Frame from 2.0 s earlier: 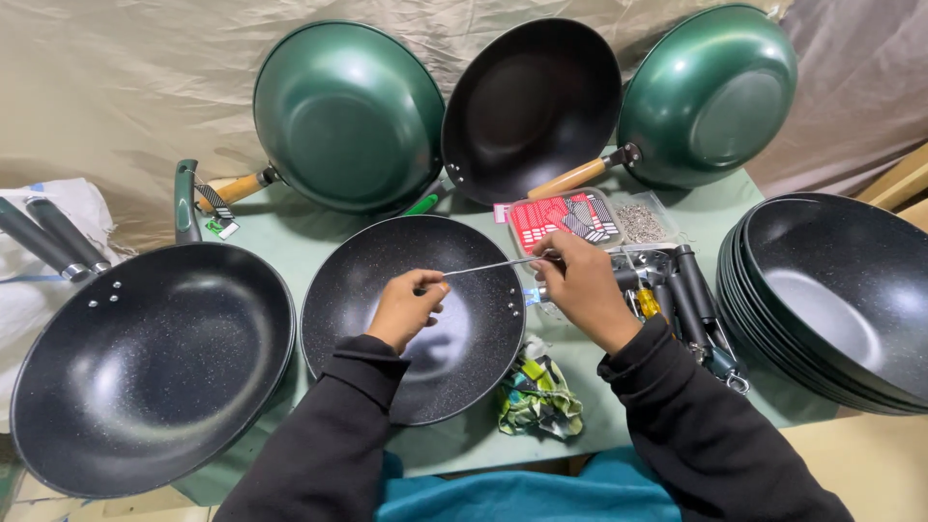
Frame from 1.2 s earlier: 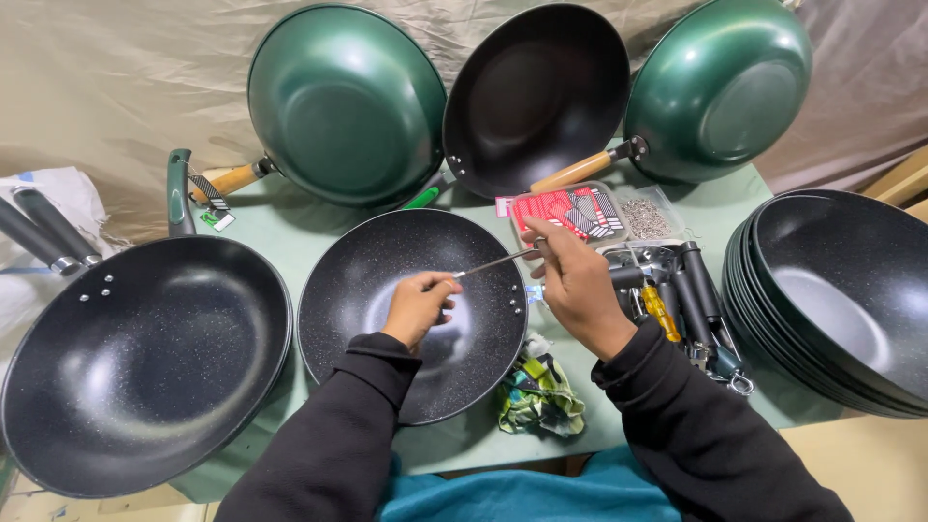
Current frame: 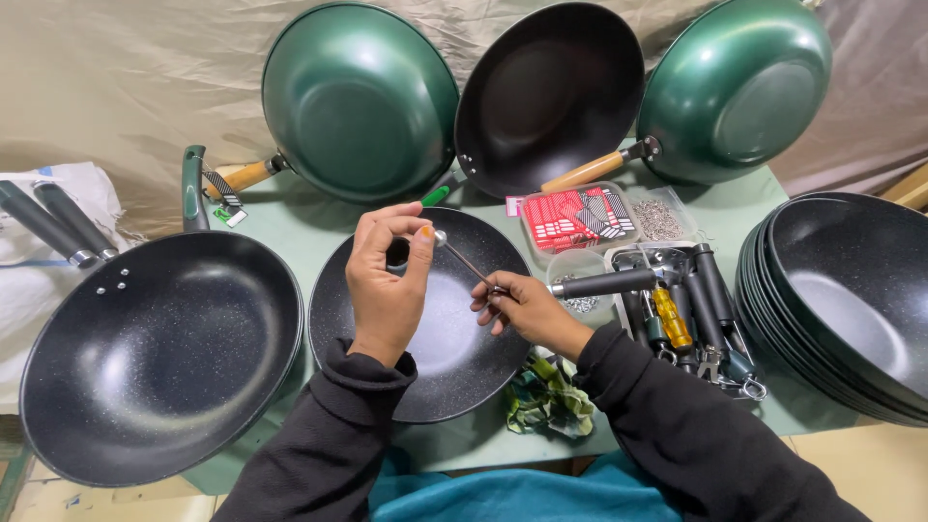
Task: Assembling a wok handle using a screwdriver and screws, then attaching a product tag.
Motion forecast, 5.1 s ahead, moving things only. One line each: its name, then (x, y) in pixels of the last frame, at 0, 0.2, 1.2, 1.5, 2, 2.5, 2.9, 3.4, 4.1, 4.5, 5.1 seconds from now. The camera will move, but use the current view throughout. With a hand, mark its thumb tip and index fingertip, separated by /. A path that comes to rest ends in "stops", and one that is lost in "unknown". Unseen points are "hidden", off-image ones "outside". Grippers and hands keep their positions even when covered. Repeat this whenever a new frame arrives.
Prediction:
long metal eye bolt: (470, 267) (464, 268) (461, 228) (452, 238) (443, 254) (452, 257) (444, 240) (505, 269) (485, 253) (430, 247) (483, 262)
dark green handle end cap: (396, 252) (392, 249) (371, 226) (372, 225) (377, 227) (395, 221) (468, 263) (501, 292) (491, 285) (464, 257) (440, 271)
left hand: (427, 226)/(430, 228) (422, 223)/(425, 224) (364, 219)/(368, 201) (343, 219)/(371, 205) (348, 218)/(376, 205) (419, 233)/(389, 206) (484, 288)/(477, 244) (508, 312)/(512, 266) (487, 268)/(499, 268) (418, 245)/(384, 225) (417, 265)/(430, 261)
right hand: (492, 294)/(475, 292) (494, 296)/(473, 285) (494, 267)/(485, 276) (493, 270)/(485, 280) (490, 276)/(484, 286) (489, 283)/(481, 294) (488, 280)/(474, 287) (486, 293)/(475, 290) (477, 300)/(474, 270) (499, 267)/(490, 267) (517, 246)/(516, 251)

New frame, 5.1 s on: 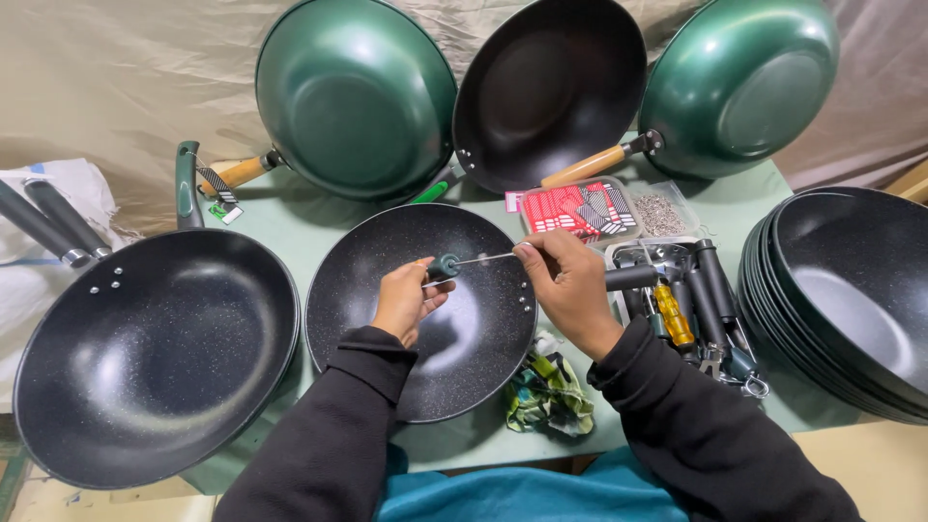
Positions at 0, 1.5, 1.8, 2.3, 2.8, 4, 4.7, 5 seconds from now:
long metal eye bolt: (484, 260) (451, 230) (462, 233) (472, 234) (493, 253) (737, 271) (738, 313) (722, 318)
dark green handle end cap: (442, 268) (467, 247) (479, 262) (495, 268) (532, 282) (773, 296) (775, 343) (752, 340)
left hand: (419, 262)/(432, 258) (465, 252)/(435, 201) (470, 270)/(452, 207) (492, 276)/(464, 209) (507, 264)/(499, 232) (552, 317)/(565, 295) (549, 315)/(562, 294) (545, 314)/(559, 291)
right hand: (519, 243)/(518, 249) (491, 295)/(480, 271) (489, 293)/(479, 272) (501, 287)/(490, 278) (549, 292)/(535, 286) (822, 316)/(808, 299) (831, 369)/(818, 353) (802, 365)/(792, 354)

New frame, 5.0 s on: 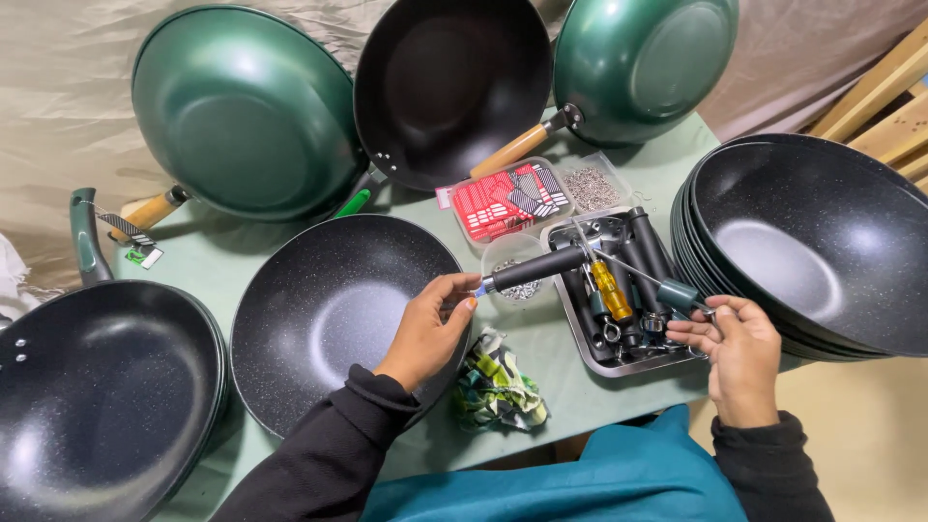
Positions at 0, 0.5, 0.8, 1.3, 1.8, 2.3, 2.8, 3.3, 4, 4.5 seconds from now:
long metal eye bolt: (648, 277) (623, 267) (640, 254) (633, 249) (625, 243) (617, 237) (617, 239) stops
dark green handle end cap: (677, 294) (645, 274) (612, 256) (595, 255) (590, 250) (590, 249) (590, 251) (588, 254) stops
left hand: (469, 307)/(480, 281) (469, 301)/(477, 278) (468, 304)/(475, 281) (470, 307)/(479, 286) (483, 300)/(481, 269) (498, 297)/(493, 269) stops
right hand: (723, 310)/(714, 301) (696, 274)/(682, 271) (669, 242)/(661, 235) (609, 235)/(603, 239) (595, 238)/(596, 237) (593, 246)/(599, 222) (592, 244)/(598, 225) (595, 245)/(595, 241) (592, 247)/(593, 246) (593, 242)/(593, 251)

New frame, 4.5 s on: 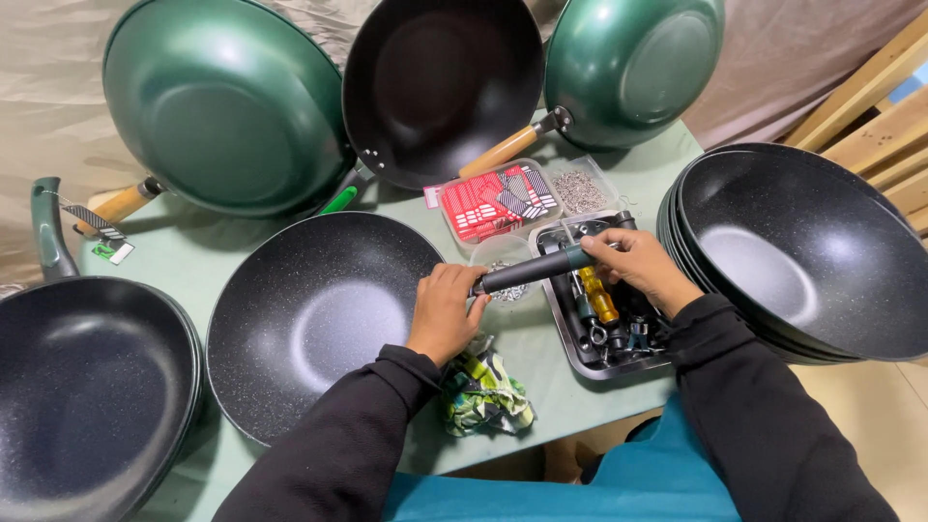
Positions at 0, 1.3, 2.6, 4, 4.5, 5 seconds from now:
long metal eye bolt: (610, 245) (610, 242) (606, 251) (601, 260) stops
right hand: (588, 242)/(588, 251) (587, 247)/(587, 242) (570, 265)/(574, 232) (570, 269)/(571, 240) (570, 286)/(577, 242) (569, 277)/(574, 236)

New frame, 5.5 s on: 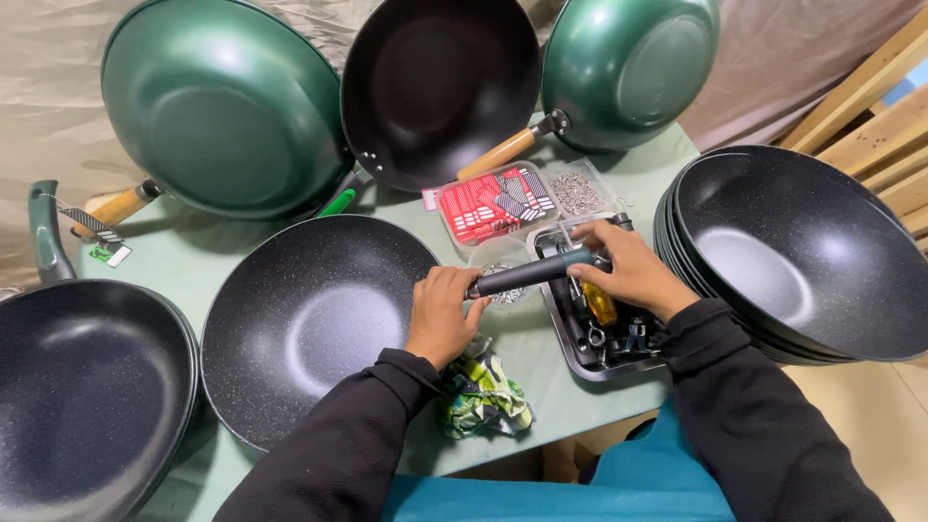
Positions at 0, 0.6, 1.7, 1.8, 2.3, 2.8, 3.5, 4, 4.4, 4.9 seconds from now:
right hand: (570, 271)/(570, 238) (575, 283)/(576, 246) (598, 258)/(594, 240) (590, 274)/(591, 240) (572, 266)/(574, 238) (614, 232)/(612, 233) (603, 235)/(597, 234) stops

